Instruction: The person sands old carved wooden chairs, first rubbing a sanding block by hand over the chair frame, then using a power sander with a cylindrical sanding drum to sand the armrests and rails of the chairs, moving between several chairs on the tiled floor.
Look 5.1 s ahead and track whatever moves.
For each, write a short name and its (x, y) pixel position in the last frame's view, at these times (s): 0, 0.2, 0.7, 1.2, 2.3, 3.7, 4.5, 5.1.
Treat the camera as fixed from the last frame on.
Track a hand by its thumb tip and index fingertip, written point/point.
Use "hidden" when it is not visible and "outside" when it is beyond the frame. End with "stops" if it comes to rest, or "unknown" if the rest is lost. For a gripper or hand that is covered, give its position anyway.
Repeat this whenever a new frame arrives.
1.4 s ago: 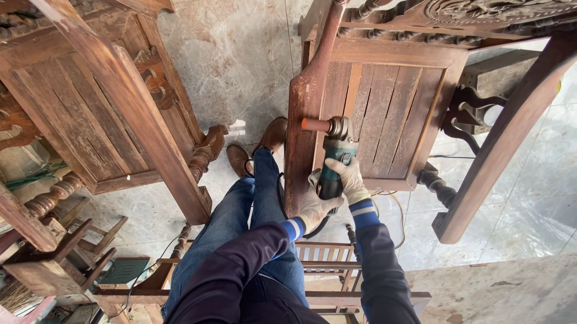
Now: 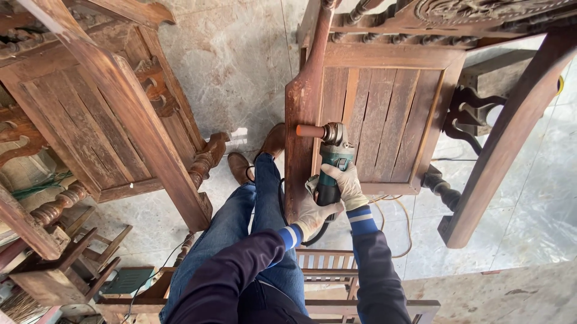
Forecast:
teal power sander with sanding drum: (334, 161) (340, 133) (340, 124) (335, 160) (297, 109) (252, 16) (284, 36) (287, 11)
left hand: (343, 206)/(331, 187) (346, 184)/(335, 162) (343, 177)/(334, 159) (330, 211)/(327, 192) (236, 114)/(229, 90) outside outside outside
right hand: (325, 167)/(330, 159) (330, 138)/(335, 128) (328, 130)/(336, 122) (322, 164)/(334, 156) (295, 102)/(279, 89) outside (307, 19)/(296, 27) outside

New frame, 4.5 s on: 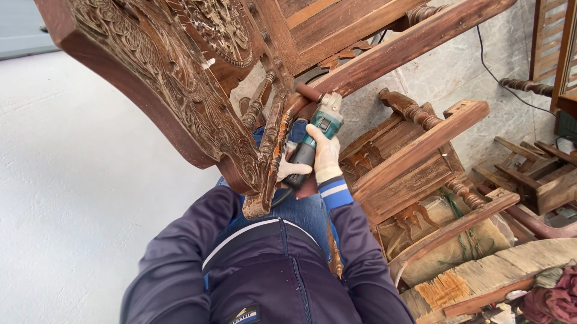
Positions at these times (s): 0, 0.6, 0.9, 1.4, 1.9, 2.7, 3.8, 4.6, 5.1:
teal power sander with sanding drum: (320, 129) (316, 145) (315, 154) (315, 153) (323, 123) (328, 120) (338, 145) (372, 114) (345, 129)
left hand: (291, 188)/(293, 180) (306, 191)/(307, 189) (304, 201)/(304, 196) (301, 200)/(300, 193) (305, 179)/(301, 172) (314, 174)/(307, 163) (326, 183)/(316, 160) (356, 149)/(337, 128) (333, 165)/(319, 142)
right hand: (311, 128)/(314, 127) (305, 148)/(309, 145) (304, 155)/(308, 151) (305, 153)/(308, 148) (313, 124)/(317, 123) (319, 120)/(323, 118) (336, 148)/(332, 140) (369, 113)/(362, 112) (342, 130)/(336, 127)

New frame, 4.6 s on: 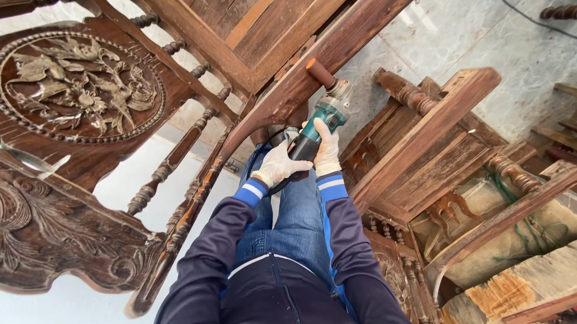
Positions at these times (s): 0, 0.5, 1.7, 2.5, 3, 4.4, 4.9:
teal power sander with sanding drum: (324, 120) (295, 145) (291, 148) (317, 127) (309, 143) (305, 137) (285, 152)
left hand: (310, 167)/(292, 143) (286, 191)/(273, 164) (277, 191)/(271, 168) (302, 173)/(285, 150) (296, 186)/(280, 164) (288, 182)/(280, 161) (272, 197)/(267, 173)
right hand: (317, 121)/(314, 120) (289, 149)/(287, 144) (283, 146)/(285, 141) (311, 128)/(308, 126) (304, 144)/(301, 139) (295, 137)/(295, 133) (277, 151)/(283, 144)

